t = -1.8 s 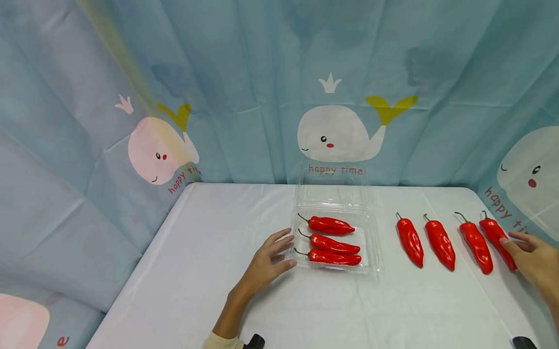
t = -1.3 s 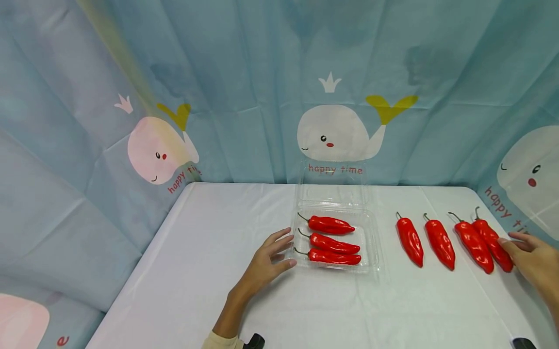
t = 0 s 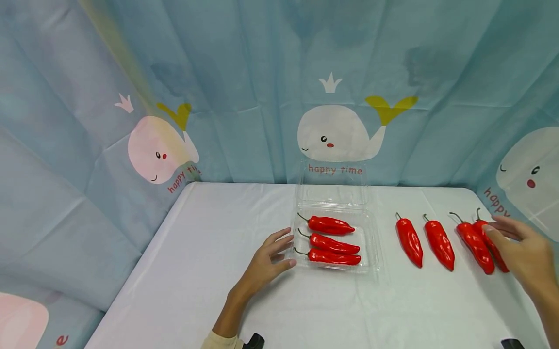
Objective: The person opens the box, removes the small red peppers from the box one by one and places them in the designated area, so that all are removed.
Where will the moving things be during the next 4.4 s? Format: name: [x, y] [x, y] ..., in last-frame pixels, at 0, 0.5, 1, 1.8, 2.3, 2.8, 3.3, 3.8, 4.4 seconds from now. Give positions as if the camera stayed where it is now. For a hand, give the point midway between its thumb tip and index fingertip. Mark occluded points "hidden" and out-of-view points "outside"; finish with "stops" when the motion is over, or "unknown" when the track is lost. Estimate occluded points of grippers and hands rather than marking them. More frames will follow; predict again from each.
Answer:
right hand: [496, 223] [461, 218] [427, 220] [376, 226] [350, 234] [332, 238] [323, 241] stops

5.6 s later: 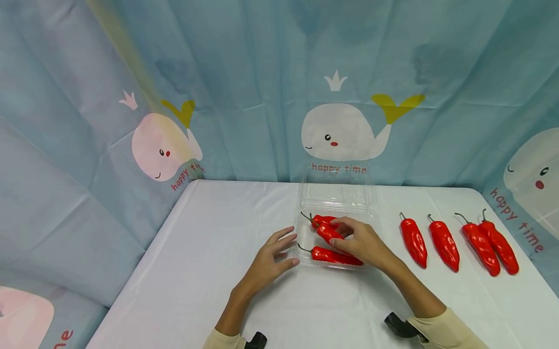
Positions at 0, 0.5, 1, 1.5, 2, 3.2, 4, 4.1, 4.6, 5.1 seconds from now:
red pepper: [336, 239] [344, 234] [359, 231] [376, 235] [392, 240] [432, 269] [438, 288] [439, 289] [439, 294] [438, 297]
right hand: [327, 236] [335, 226] [350, 221] [370, 221] [389, 222] [433, 248] [438, 267] [437, 268] [436, 276] [436, 279]

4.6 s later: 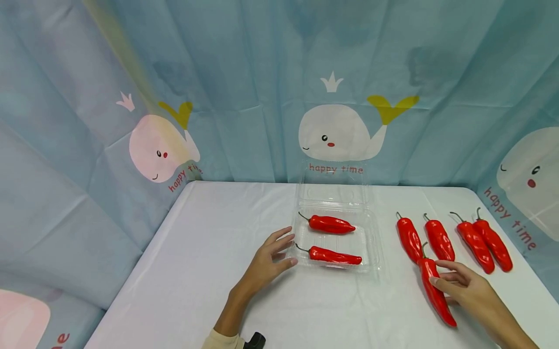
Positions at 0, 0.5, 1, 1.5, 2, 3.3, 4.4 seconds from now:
right hand: [432, 274] [432, 278] [428, 280] [427, 281] [427, 281] [425, 248] [370, 235]

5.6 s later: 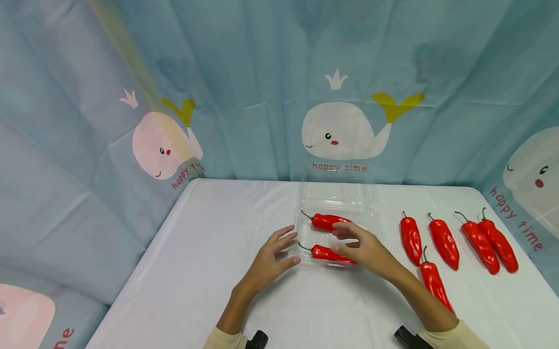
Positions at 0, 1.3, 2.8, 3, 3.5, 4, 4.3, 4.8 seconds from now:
red pepper: [336, 255] [336, 254] [346, 235] [351, 234] [373, 236] [397, 242] [411, 247] [433, 261]
right hand: [328, 240] [322, 253] [335, 226] [341, 223] [364, 222] [391, 224] [406, 229] [432, 242]

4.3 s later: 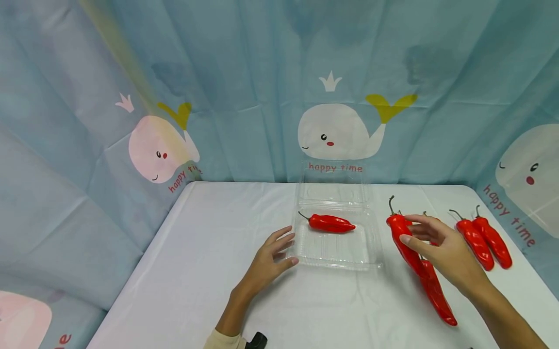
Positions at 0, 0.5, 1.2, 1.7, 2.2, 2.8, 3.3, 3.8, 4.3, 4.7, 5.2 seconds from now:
red pepper: [406, 245] [428, 259] [453, 277] [465, 291] [470, 298] [472, 301] stops
right hand: [402, 228] [427, 240] [457, 255] [468, 272] [473, 282] [474, 287] [471, 292] [469, 292] [469, 291] [470, 281] [455, 254]

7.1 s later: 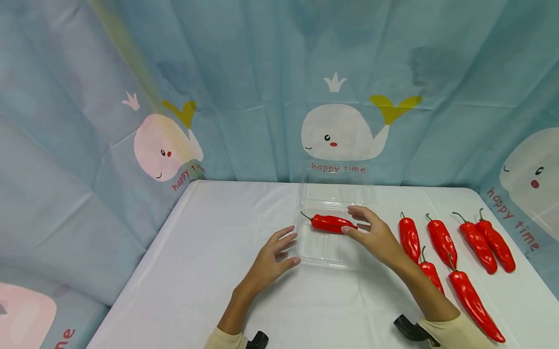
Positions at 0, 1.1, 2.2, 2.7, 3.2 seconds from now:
right hand: [342, 220] [327, 221] [323, 229] [325, 230] [328, 228]

